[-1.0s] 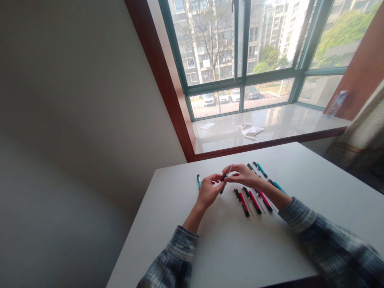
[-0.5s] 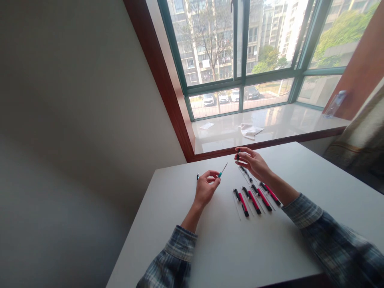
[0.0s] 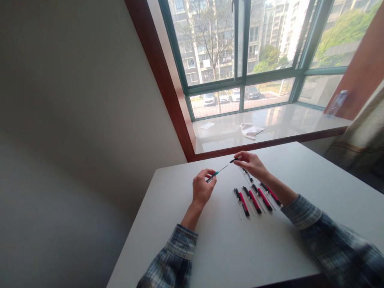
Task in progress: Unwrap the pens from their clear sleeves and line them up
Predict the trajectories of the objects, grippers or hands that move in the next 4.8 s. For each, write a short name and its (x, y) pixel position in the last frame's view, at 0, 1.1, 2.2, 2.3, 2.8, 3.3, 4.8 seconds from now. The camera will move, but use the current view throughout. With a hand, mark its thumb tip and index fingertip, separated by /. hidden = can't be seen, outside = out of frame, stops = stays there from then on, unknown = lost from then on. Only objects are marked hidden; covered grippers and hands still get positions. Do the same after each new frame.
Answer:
black grip section of teal pen: (233, 160) (225, 170) (226, 173) stops
right hand: (234, 161)/(233, 158) (228, 170)/(226, 168) (230, 170)/(230, 171) (230, 172)/(229, 170) (229, 168)/(233, 178) (230, 172)/(230, 172) (228, 174)/(229, 172)

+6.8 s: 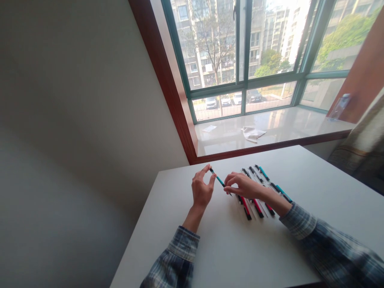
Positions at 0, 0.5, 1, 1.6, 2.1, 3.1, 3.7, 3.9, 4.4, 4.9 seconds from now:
teal pen: (219, 180) (214, 184) (208, 186) (203, 193) (196, 195) (197, 194) (202, 189) stops
black grip section of teal pen: (225, 187) (221, 189) (214, 193) (209, 197) (204, 198) stops
left hand: (215, 175)/(212, 165) (208, 173)/(204, 166) (203, 172)/(202, 169) (194, 173)/(193, 170) (192, 174)/(192, 170) (193, 174)/(194, 171) (194, 173)/(195, 170) (195, 172)/(196, 169) (198, 171)/(200, 170) (199, 172)/(200, 170)
right hand: (224, 190)/(229, 196) (221, 193)/(224, 197) (218, 201)/(213, 196) (210, 206)/(206, 205) (205, 207)/(201, 207) (204, 207)/(202, 206) (210, 196)/(206, 194) (236, 170)/(230, 165) (249, 176)/(238, 164) (249, 176)/(238, 166)

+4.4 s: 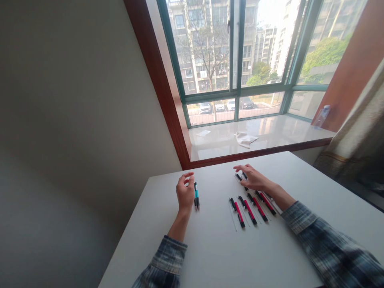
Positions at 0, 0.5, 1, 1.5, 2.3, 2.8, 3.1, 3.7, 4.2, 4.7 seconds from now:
black grip section of white pen: (238, 177) (238, 177) (238, 177) (240, 177) (221, 184) (215, 183) (215, 182) (216, 183) (216, 185) (217, 186)
left hand: (192, 176)/(194, 175) (193, 177)/(195, 175) (193, 177)/(195, 175) (194, 177)/(195, 176) (224, 187)/(222, 185) (219, 186)/(217, 184) (216, 184)/(216, 182) (218, 186)/(217, 184) (218, 186)/(220, 184) (219, 187)/(221, 185)
right hand: (243, 181)/(233, 169) (243, 181)/(233, 171) (242, 179)/(234, 169) (242, 182)/(233, 172) (222, 193)/(214, 182) (238, 173)/(237, 172) (240, 174)/(236, 171) (237, 172)/(236, 173) (225, 182)/(223, 182) (224, 183)/(223, 183)

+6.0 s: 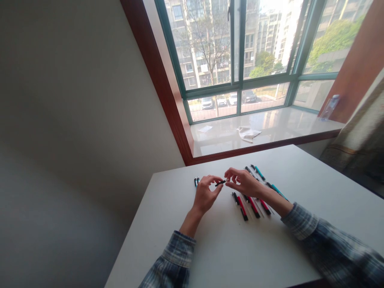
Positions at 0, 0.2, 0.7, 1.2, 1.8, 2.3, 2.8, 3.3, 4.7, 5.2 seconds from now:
black grip section of white pen: (220, 183) (220, 183) (220, 182) (221, 179) (211, 176) (211, 175) (211, 173) (217, 173) (214, 176) (220, 179)
white and black pen barrel: (247, 182) (247, 182) (247, 182) (247, 182) (247, 182) (247, 181) (235, 171) (221, 184) (216, 186) (219, 190)
left hand: (222, 184)/(224, 182) (223, 184)/(224, 182) (222, 183)/(224, 181) (224, 182)/(223, 176) (215, 177)/(213, 175) (215, 177)/(213, 174) (216, 178)/(214, 175) (221, 178)/(220, 175) (220, 181)/(218, 178) (225, 183)/(224, 182)
right hand: (226, 183)/(225, 180) (226, 182)/(228, 185) (227, 182)/(228, 185) (223, 190)/(227, 194) (248, 180)/(238, 167) (249, 187)/(238, 168) (238, 180)/(230, 160) (223, 192)/(216, 169) (240, 172)/(241, 173) (231, 174)/(227, 174)

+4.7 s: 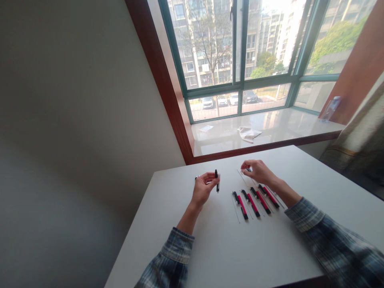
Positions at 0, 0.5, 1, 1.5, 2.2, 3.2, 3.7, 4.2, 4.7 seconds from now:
black grip section of white pen: (216, 174) (222, 177) (225, 178) (217, 172) (222, 177) (213, 172) (217, 174) (225, 181) (225, 180)
white and black pen barrel: (218, 183) (220, 187) (221, 188) (220, 182) (221, 188) (220, 178) (219, 186) (223, 195) (223, 194)
thin pen refill: (242, 178) (242, 177) (243, 176) (243, 175) (236, 161) (212, 167) (219, 168) (229, 176) (230, 177)
left hand: (221, 178)/(220, 176) (226, 181)/(225, 179) (228, 182)/(228, 180) (223, 177)/(221, 174) (227, 182)/(225, 180) (220, 175)/(218, 173) (222, 179)/(221, 177) (229, 188)/(227, 184) (230, 188)/(228, 184)
right hand: (242, 170)/(242, 171) (232, 172)/(229, 171) (229, 179)/(225, 174) (242, 176)/(246, 178) (235, 165)/(233, 164) (241, 170)/(242, 171) (237, 170)/(236, 172) (236, 164)/(236, 162) (233, 168)/(233, 164)

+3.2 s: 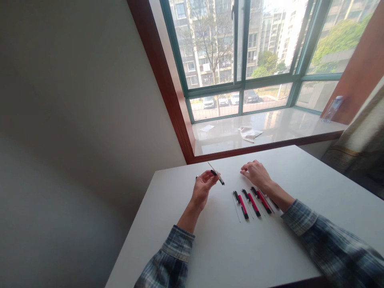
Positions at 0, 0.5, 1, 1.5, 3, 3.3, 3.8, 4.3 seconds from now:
black grip section of white pen: (214, 173) (217, 175) (225, 181) (225, 181) (225, 182) (227, 181) (239, 158) (233, 167)
white and black pen barrel: (220, 178) (219, 187) (223, 196) (223, 195) (224, 194) (224, 194) (211, 180) (208, 179)
thin pen refill: (212, 168) (219, 168) (229, 177) (230, 177) (230, 179) (231, 176) (221, 172) (220, 173)
left hand: (220, 176)/(218, 174) (223, 180)/(221, 178) (229, 188)/(227, 185) (230, 188)/(228, 185) (230, 189)/(229, 186) (231, 188)/(230, 185) (217, 179)/(217, 178) (212, 178)/(214, 176)
right hand: (242, 171)/(242, 171) (237, 171)/(237, 172) (236, 165)/(236, 163) (233, 169)/(233, 165) (232, 174)/(230, 169) (227, 184)/(226, 182) (240, 161)/(236, 157) (235, 170)/(234, 167)

